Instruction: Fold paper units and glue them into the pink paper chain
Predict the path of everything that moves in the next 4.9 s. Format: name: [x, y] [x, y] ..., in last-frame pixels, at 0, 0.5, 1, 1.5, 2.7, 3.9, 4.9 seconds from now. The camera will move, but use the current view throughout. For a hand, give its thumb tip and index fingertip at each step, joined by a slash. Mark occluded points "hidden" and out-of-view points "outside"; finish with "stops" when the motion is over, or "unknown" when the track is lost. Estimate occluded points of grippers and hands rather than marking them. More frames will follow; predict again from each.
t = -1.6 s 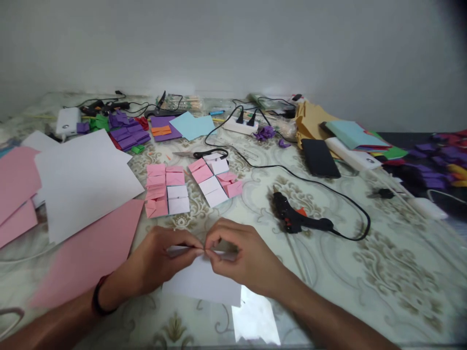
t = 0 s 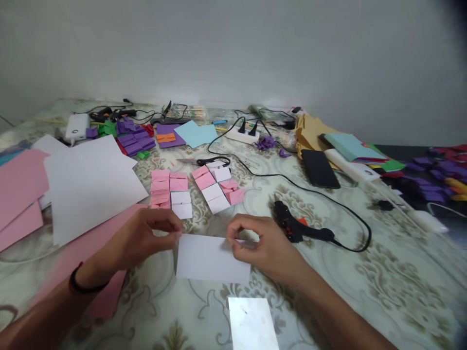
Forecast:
white paper sheet: [213, 259] [206, 274] [200, 225] [194, 257] [204, 300] [221, 288] [202, 217]
left hand: [180, 234]/[179, 237] [198, 250]/[200, 258] [175, 212]/[173, 222] [178, 224]/[194, 207] [196, 248]/[189, 260] [203, 268]/[203, 277] [163, 217]/[166, 224]
right hand: [235, 245]/[232, 247] [227, 255]/[224, 259] [230, 219]/[229, 212] [219, 236]/[228, 248] [218, 245]/[210, 236] [216, 269]/[217, 278] [273, 197]/[269, 204]

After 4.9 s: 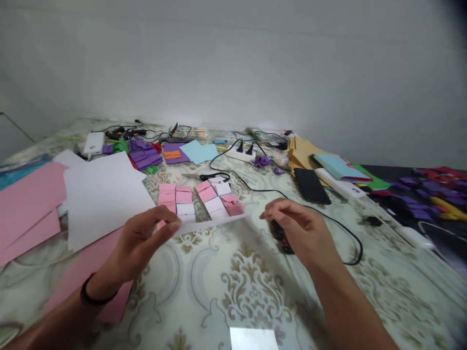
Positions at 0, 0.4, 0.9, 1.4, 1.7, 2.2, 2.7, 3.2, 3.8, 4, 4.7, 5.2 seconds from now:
white paper sheet: [208, 225] [208, 253] [236, 295] [218, 302] [218, 297] [199, 288] [208, 294] [210, 298] [210, 302] [211, 301] [221, 298] [228, 293]
left hand: [175, 224]/[177, 230] [178, 231]/[182, 239] [184, 250]/[193, 255] [187, 254]/[196, 259] [183, 235]/[201, 224] [184, 243]/[195, 233] [196, 271]/[207, 247] [197, 271]/[208, 245] [198, 271]/[207, 244] [197, 271]/[207, 245] [196, 281]/[207, 249] [196, 286]/[211, 255]
right hand: [268, 210]/[266, 216] [234, 222]/[220, 248] [227, 274]/[213, 253] [220, 277]/[212, 259] [222, 254]/[226, 255] [227, 243]/[233, 253] [236, 255]/[243, 267] [240, 258]/[248, 271] [241, 262]/[253, 275] [242, 263]/[254, 276] [247, 272]/[261, 291] [247, 280]/[255, 298]

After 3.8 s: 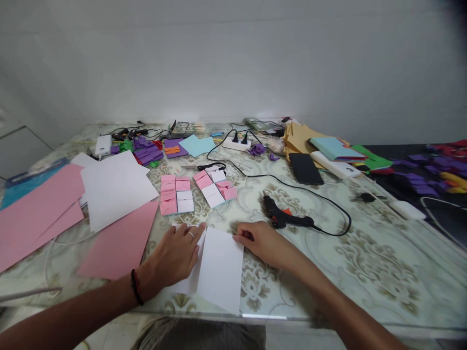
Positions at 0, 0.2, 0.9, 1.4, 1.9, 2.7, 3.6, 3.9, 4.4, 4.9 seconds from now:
white paper sheet: [207, 267] [208, 267] [217, 264] [223, 261] [228, 259] [230, 257] [238, 258] [239, 250] hidden hidden
white paper half-sheet: hidden hidden hidden hidden [188, 246] [188, 246] [184, 260] [176, 274] [158, 252] [109, 182]
left hand: [197, 244]/[205, 224] [196, 244]/[205, 224] [195, 252]/[205, 227] [196, 256]/[207, 230] unknown
right hand: [234, 236]/[244, 246] [234, 236]/[245, 247] [240, 244]/[250, 258] [239, 250]/[246, 264] [241, 255]/[250, 271] [243, 271]/[253, 289] [248, 272]/[265, 289] [250, 262]/[266, 282] unknown

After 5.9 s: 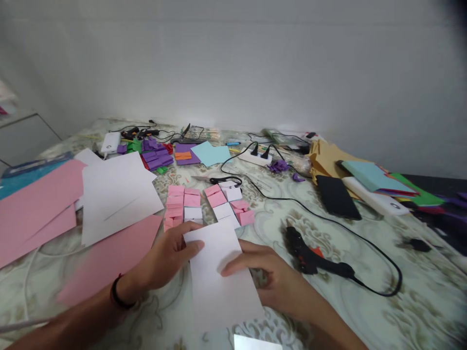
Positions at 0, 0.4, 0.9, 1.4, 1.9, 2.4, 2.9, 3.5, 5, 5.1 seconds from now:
white paper sheet: [221, 274] [222, 263] [219, 287] [219, 278] [224, 282] [223, 284] [226, 291] [220, 273] [218, 256] [217, 252]
left hand: [206, 240]/[210, 235] [211, 248]/[206, 274] [216, 272]/[223, 240] [210, 258]/[212, 245] [211, 258]/[215, 247] [209, 254]/[215, 251] [206, 254]/[215, 255] [205, 245]/[209, 243] [210, 251]/[211, 258] [209, 251]/[205, 269]
right hand: [229, 291]/[222, 280] [228, 256]/[233, 273] [220, 269]/[232, 286] [221, 259]/[218, 259] [224, 262]/[218, 259] [228, 255]/[227, 263] [235, 247]/[237, 267] [225, 252]/[230, 270] [220, 259]/[232, 277] [220, 260]/[227, 273]

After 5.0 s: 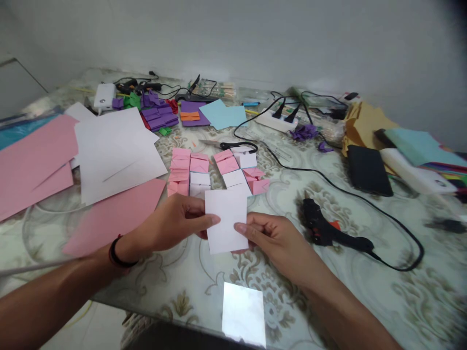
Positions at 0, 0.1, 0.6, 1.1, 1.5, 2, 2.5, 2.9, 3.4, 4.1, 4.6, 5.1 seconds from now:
white paper sheet: [227, 221] [226, 217] [224, 213] [223, 235] [217, 260] [225, 267] [220, 256] [226, 245] [230, 252] [217, 233] [225, 254] [247, 230]
left hand: [218, 216]/[218, 223] [216, 216]/[211, 233] [216, 213]/[205, 230] [215, 217]/[220, 208] [219, 233]/[213, 242] [224, 236]/[202, 252] [215, 217]/[189, 236] [216, 214]/[200, 237] [224, 241]/[226, 244] [205, 216]/[205, 223] [215, 242]/[221, 248] [203, 214]/[201, 217]
right hand: [230, 224]/[240, 242] [230, 224]/[235, 238] [229, 226]/[234, 241] [234, 224]/[248, 249] [224, 240]/[235, 258] [225, 241]/[229, 250] [239, 242]/[243, 244] [252, 220]/[251, 222] [238, 243]/[237, 249] [262, 215]/[263, 216] [232, 245]/[231, 248] [261, 223]/[263, 226]

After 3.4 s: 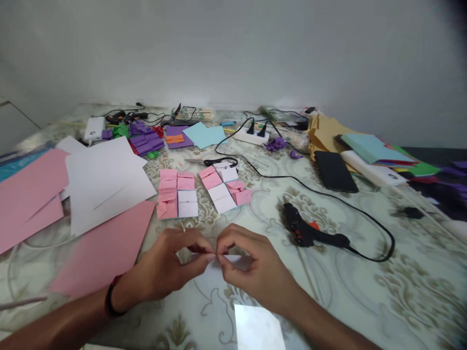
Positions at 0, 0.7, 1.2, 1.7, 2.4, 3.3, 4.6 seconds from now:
white paper sheet: [217, 266] [204, 248] [214, 269] [231, 242] [214, 225] [211, 232] [220, 221]
left hand: [211, 255]/[214, 259] [192, 233]/[192, 240] [204, 258]/[210, 263] [190, 231]/[189, 235] [202, 232]/[197, 248] [203, 230]/[208, 219] [201, 285]/[205, 226]
right hand: [224, 256]/[222, 262] [243, 226]/[243, 227] [220, 259]/[219, 262] [242, 234]/[245, 236] [227, 233]/[224, 221] [228, 226]/[219, 207] [235, 232]/[232, 236]

